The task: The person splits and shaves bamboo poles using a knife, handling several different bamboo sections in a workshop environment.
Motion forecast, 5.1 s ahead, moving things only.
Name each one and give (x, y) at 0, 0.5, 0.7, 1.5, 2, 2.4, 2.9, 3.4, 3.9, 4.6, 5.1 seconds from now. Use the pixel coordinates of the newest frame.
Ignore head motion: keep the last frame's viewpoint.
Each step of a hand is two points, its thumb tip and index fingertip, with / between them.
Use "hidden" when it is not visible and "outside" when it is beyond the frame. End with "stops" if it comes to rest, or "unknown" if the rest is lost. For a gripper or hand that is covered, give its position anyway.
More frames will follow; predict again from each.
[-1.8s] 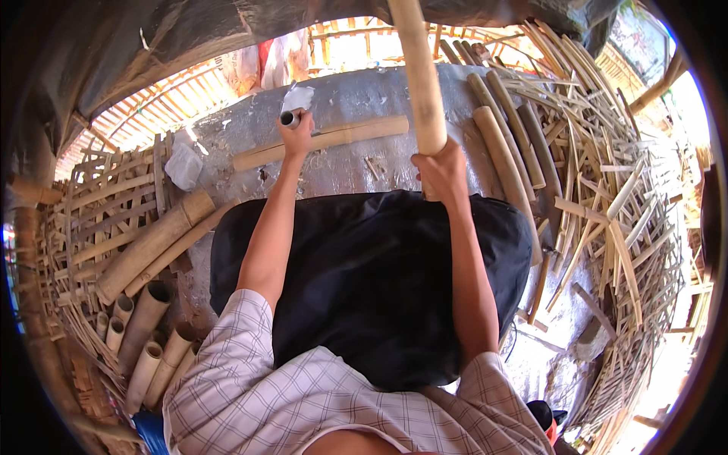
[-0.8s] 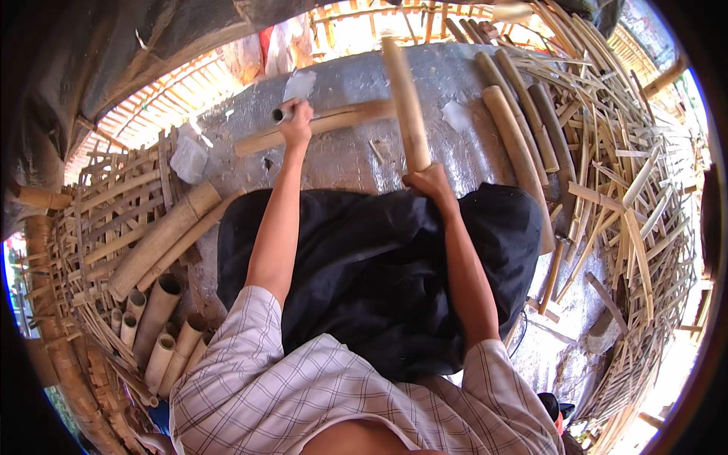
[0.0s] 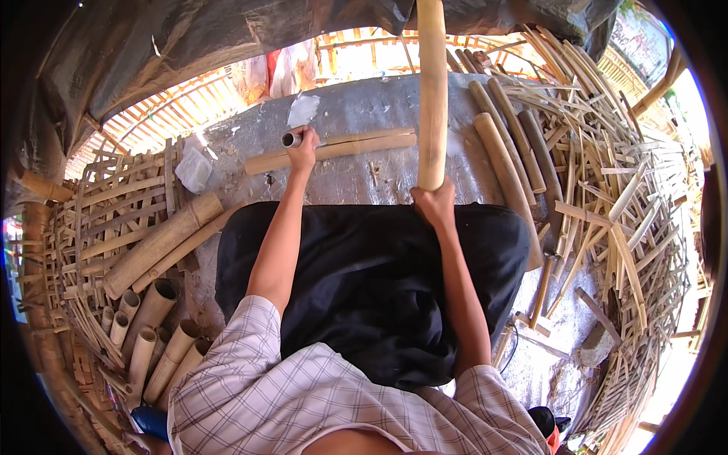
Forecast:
metal-handled knife: (300, 141) (299, 148) (304, 142) (304, 108) (305, 110) (304, 115) (311, 168) (311, 184) (315, 136) (363, 91) (388, 94)
bamboo pole mallet: (433, 97) (399, 140) (393, 141) (369, 143) (367, 145) (357, 144) (351, 151) (351, 154) (387, 137) (400, 74) (526, 35)
split hollow bamboo tube: (331, 146) (331, 146) (331, 146) (329, 142) (326, 142) (332, 142) (342, 144) (349, 151) (373, 108) (388, 57) (418, 52)
left hand: (313, 127)/(307, 142) (316, 139)/(315, 149) (312, 133)/(309, 145) (301, 85)/(300, 93) (306, 85)/(304, 90) (299, 89)/(296, 97) (311, 181)/(305, 163) (306, 182)/(319, 187) (314, 161)/(310, 160) (356, 116)/(346, 107) (367, 123)/(363, 116)
right hand: (415, 186)/(423, 180) (402, 200)/(414, 194) (397, 201)/(408, 194) (383, 215)/(399, 197) (382, 214)/(396, 200) (376, 216)/(390, 200) (371, 214)/(386, 199) (373, 211)/(382, 199) (380, 192)/(378, 187) (441, 198)/(454, 175) (478, 130)/(496, 100)

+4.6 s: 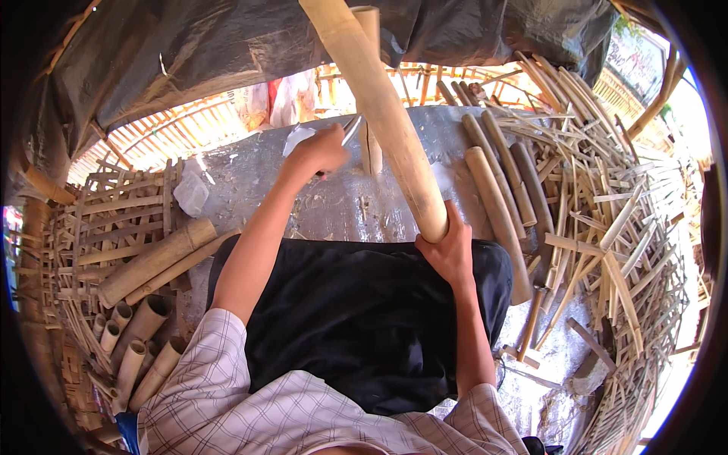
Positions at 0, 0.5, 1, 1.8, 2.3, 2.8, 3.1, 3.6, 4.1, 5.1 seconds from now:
metal-handled knife: (350, 127) (374, 131) (370, 144) (345, 161) (333, 158) (335, 198) (337, 207) (336, 209) (336, 209) (421, 94)
bamboo pole mallet: (384, 111) (504, 68) (413, 146) (378, 155) (408, 64) (377, 177) (380, 181) (444, 114) (442, 143) (488, 154)
split hollow bamboo tube: (369, 97) (396, 92) (416, 87) (374, 86) (335, 94) (415, 101) (457, 121) (457, 121) (457, 121) (496, 130)
left hand: (342, 153)/(335, 144) (352, 160)/(350, 152) (354, 164)/(351, 153) (332, 184)/(328, 171) (322, 186)/(315, 175) (325, 218)/(321, 208) (326, 232)/(320, 224) (323, 234)/(320, 229) (324, 233)/(319, 225) (413, 123)/(403, 112)
right hand: (422, 235)/(436, 212) (454, 169)/(473, 137) (444, 228)/(456, 206) (423, 227)/(432, 207) (426, 156)/(440, 120) (426, 226)/(428, 211) (424, 231)/(428, 216) (445, 186)/(461, 176) (445, 196)/(458, 188) (455, 180)/(457, 184)

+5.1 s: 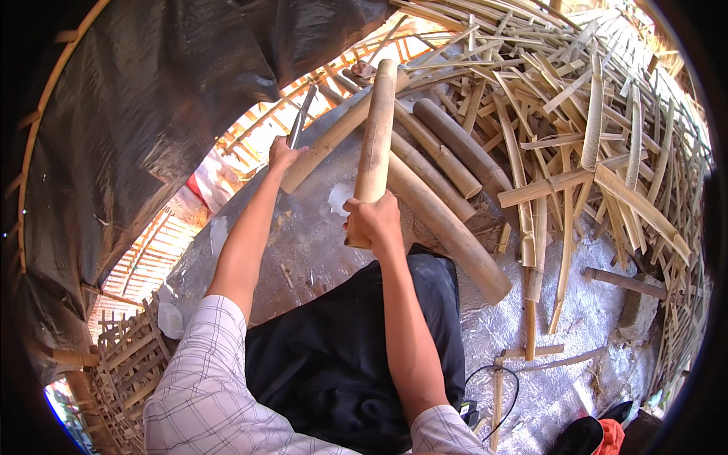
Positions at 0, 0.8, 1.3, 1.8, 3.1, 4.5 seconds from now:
metal-handled knife: (301, 117) (293, 146) (220, 244) (237, 253) (204, 269) (103, 263)
bamboo pole mallet: (377, 148) (376, 120) (317, 125) (272, 151) (63, 144) (80, 176)
split hollow bamboo tube: (340, 130) (331, 122) (151, 241) (138, 292) (76, 377) (93, 429)
left hand: (310, 151)/(296, 146) (304, 187)/(295, 173) (271, 261)/(255, 249) (285, 268)/(266, 264) (232, 295)/(224, 279) (121, 302)/(116, 289)
right hand: (350, 204)/(361, 203) (354, 194)/(362, 179) (318, 226)/(314, 203) (309, 267)/(299, 236) (139, 252)/(121, 211) (141, 256)/(125, 215)

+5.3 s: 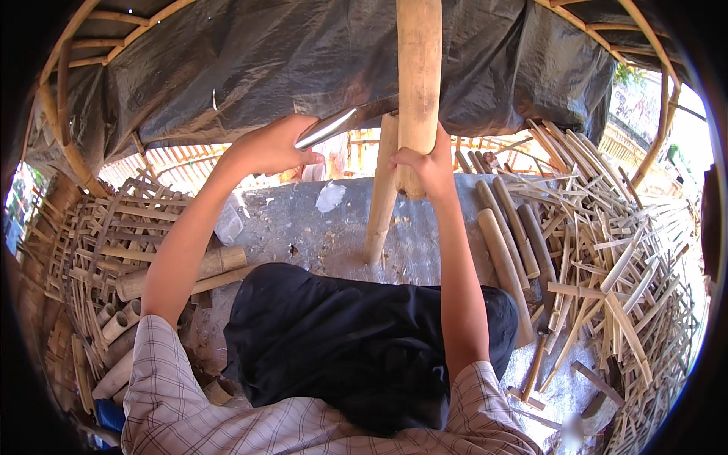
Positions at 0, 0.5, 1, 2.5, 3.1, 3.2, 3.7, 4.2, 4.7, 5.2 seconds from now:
metal-handled knife: (341, 121) (345, 114) (351, 112) (327, 124) (350, 144) (346, 161) (339, 174) (350, 173) (347, 200) (322, 252)
bamboo pole mallet: (420, 63) (458, 78) (437, 109) (459, 84) (398, 109) (393, 161) (383, 177) (390, 138) (386, 191) (323, 226)
split hollow bamboo tube: (383, 191) (386, 180) (384, 181) (373, 177) (383, 186) (382, 191) (377, 188) (383, 190) (395, 177) (333, 183)
left hand: (322, 159)/(314, 146) (308, 146)/(308, 124) (301, 134)/(310, 120) (283, 150)/(292, 134) (300, 174)/(309, 160) (299, 181)/(310, 165) (302, 197)/(307, 183) (305, 200)/(310, 187) (323, 231)/(322, 218) (333, 265)/(333, 266)
right hand: (401, 155)/(404, 125) (423, 168)/(425, 128) (509, 215)/(516, 175) (487, 208)/(504, 156) (475, 230)/(486, 182) (470, 252)/(477, 211) (453, 261)/(460, 222) (441, 247)/(451, 208) (423, 289)/(437, 254) (390, 308)/(395, 284)

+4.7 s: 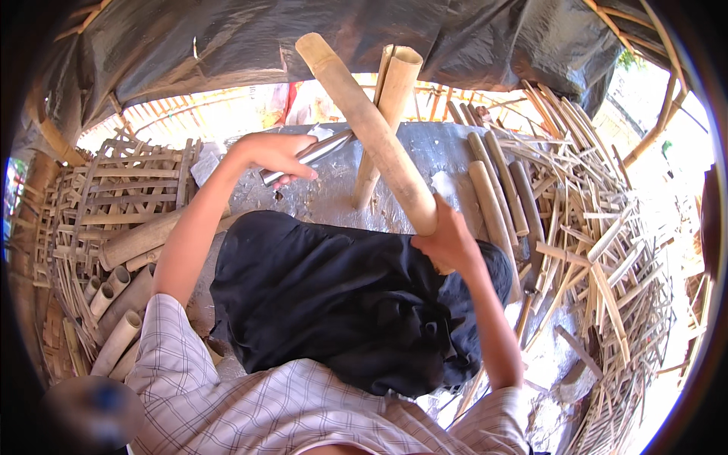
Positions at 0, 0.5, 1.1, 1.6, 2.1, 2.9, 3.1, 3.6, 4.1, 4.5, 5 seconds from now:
metal-handled knife: (334, 142) (307, 198) (318, 228) (349, 182) (373, 169) (367, 173) (374, 173) (369, 173) stops
bamboo pole mallet: (375, 134) (307, 170) (288, 177) (347, 141) (394, 138) (391, 155) (393, 147) (394, 150) (488, 55) (386, 163) (545, 27)
split hollow bamboo tube: (387, 119) (320, 124) (328, 142) (373, 107) (397, 102) (389, 111) (396, 111) (390, 106) (380, 111) (386, 108) (386, 112)
left hand: (308, 176)/(307, 162) (319, 212)/(319, 212) (340, 262)/(325, 258) (365, 194)/(363, 188) (387, 198)/(379, 192) (381, 201)/(373, 195) (384, 206)/(377, 200) (376, 206)/(371, 199) stops
right hand: (413, 238)/(427, 202) (377, 256)/(382, 231) (376, 261)/(382, 239) (390, 251)/(399, 233) (424, 242)/(438, 226) (459, 232)/(467, 204) (476, 224)/(483, 196) (458, 229)/(468, 199) (510, 164)/(519, 131) (451, 231)/(457, 207) (510, 141)/(514, 110)

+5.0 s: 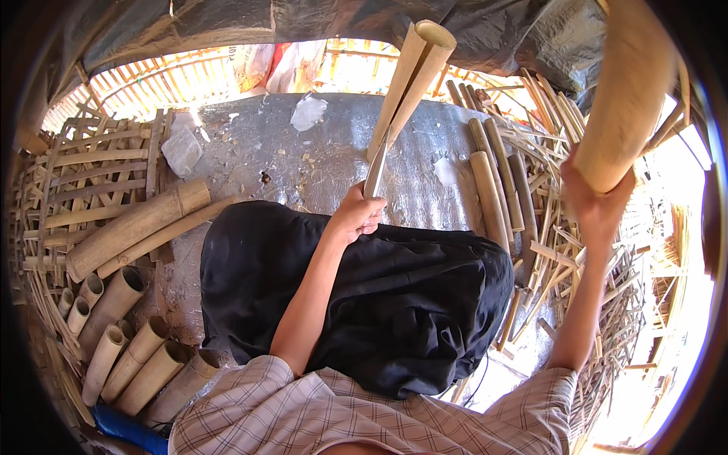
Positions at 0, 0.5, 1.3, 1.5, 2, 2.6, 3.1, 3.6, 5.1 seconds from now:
metal-handled knife: (378, 163) (387, 172) (368, 182) (368, 182) (370, 176) (366, 171) (365, 178) (357, 181) (349, 176)
bamboo pole mallet: (631, 80) (415, 153) (387, 172) (388, 168) (391, 163) (392, 145) (383, 163) (393, 142) (420, 171)
split hollow bamboo tube: (405, 91) (442, 104) (413, 104) (413, 100) (409, 93) (414, 82) (424, 91) (452, 131) (452, 131)
left hand: (387, 204)/(382, 195) (387, 207)/(383, 195) (373, 212)/(368, 202) (374, 211)/(369, 202) (373, 206)/(366, 198) (372, 199)/(362, 196) (371, 200)/(360, 198) (361, 205)/(351, 204) (339, 202)/(333, 196)
right hand: (565, 173)/(574, 142) (481, 223)/(482, 198) (447, 236)/(448, 215) (454, 235)/(457, 214) (438, 226)/(442, 209) (441, 219)/(447, 203) (423, 217)/(428, 206) (433, 208)/(440, 195) (420, 226)/(428, 222)

